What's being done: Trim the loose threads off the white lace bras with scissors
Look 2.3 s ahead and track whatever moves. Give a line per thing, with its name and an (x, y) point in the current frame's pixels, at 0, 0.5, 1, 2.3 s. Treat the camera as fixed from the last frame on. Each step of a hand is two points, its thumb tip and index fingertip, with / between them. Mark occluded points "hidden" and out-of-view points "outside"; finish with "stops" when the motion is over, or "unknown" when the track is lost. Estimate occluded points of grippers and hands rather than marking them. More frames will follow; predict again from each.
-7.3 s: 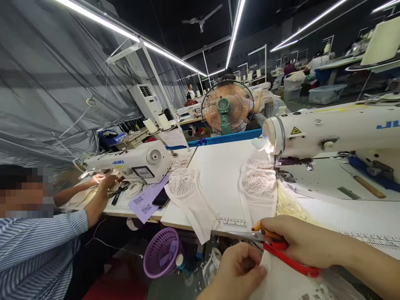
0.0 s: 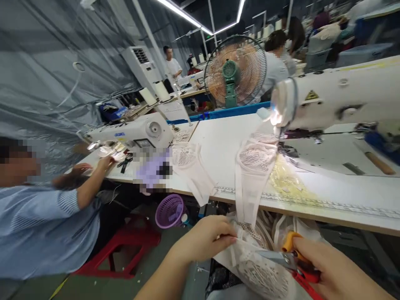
red and orange handled scissors: (294, 262) (319, 256) hidden hidden
white lace bra: (262, 271) (268, 269) (283, 266) (283, 244)
left hand: (237, 240)/(238, 246) (247, 224)/(242, 210) (274, 229)/(266, 201) (249, 207)/(245, 209)

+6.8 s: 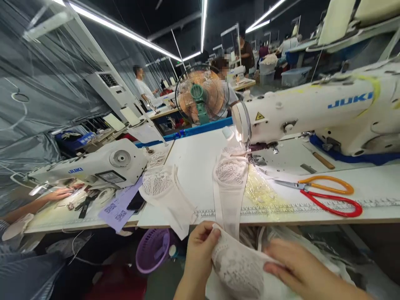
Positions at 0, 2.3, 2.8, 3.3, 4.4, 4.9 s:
red and orange handled scissors: (312, 191) (312, 191) (292, 220) (262, 264) (277, 272) (273, 288)
white lace bra: (247, 268) outside (267, 284) (258, 284) (257, 283) (244, 287)
left hand: (220, 226)/(217, 231) (250, 248)/(242, 256) (261, 242)/(257, 247) (260, 245)/(255, 251) (239, 241)/(235, 245) (222, 255)/(219, 256)

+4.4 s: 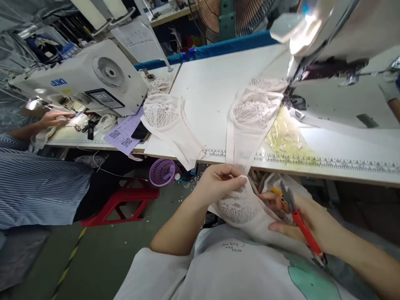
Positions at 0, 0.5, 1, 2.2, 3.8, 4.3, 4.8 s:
red and orange handled scissors: (296, 215) (288, 227) (291, 226) hidden (319, 212) (336, 213) (336, 205)
white lace bra: (255, 212) (244, 214) (243, 213) (267, 224) (270, 230) (265, 224) (263, 215)
left hand: (249, 181)/(241, 183) (228, 190)/(224, 190) (222, 196)/(219, 194) (239, 202)/(239, 207) (231, 216)/(232, 216) (228, 216)/(228, 219) (234, 197)/(234, 200)
right hand: (269, 223)/(280, 214) (255, 219)/(273, 226) (258, 218)/(265, 221) unknown

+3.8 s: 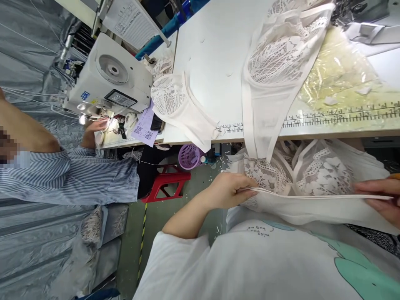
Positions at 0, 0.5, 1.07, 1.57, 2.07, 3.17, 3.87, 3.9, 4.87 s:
red and orange handled scissors: (396, 187) outside outside outside hidden outside outside outside outside
white lace bra: (306, 207) (299, 201) (296, 190) (302, 184) (344, 202) (365, 194) (365, 196) (365, 196) (343, 193)
left hand: (255, 193)/(257, 193) (251, 193)/(252, 195) (258, 173)/(257, 176) (255, 167)/(253, 172) (338, 198)/(330, 183) (374, 178)/(332, 180) (381, 181)/(331, 182) (380, 181)/(331, 182) (360, 175)/(313, 176)
right hand: (361, 200)/(376, 211) (357, 196)/(383, 206) (353, 178)/(380, 186) (366, 169)/(396, 180) unknown

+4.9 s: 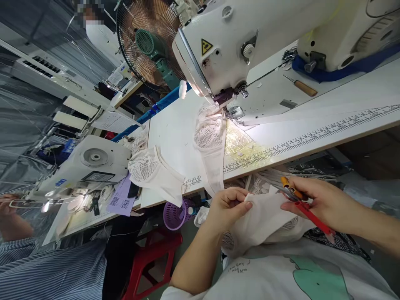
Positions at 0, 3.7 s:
red and orange handled scissors: (292, 195) (252, 208)
white lace bra: (262, 218) (230, 250)
left hand: (256, 205)/(246, 211) (202, 252)/(200, 263)
right hand: (279, 206)/(299, 204) (239, 215)/(251, 214)

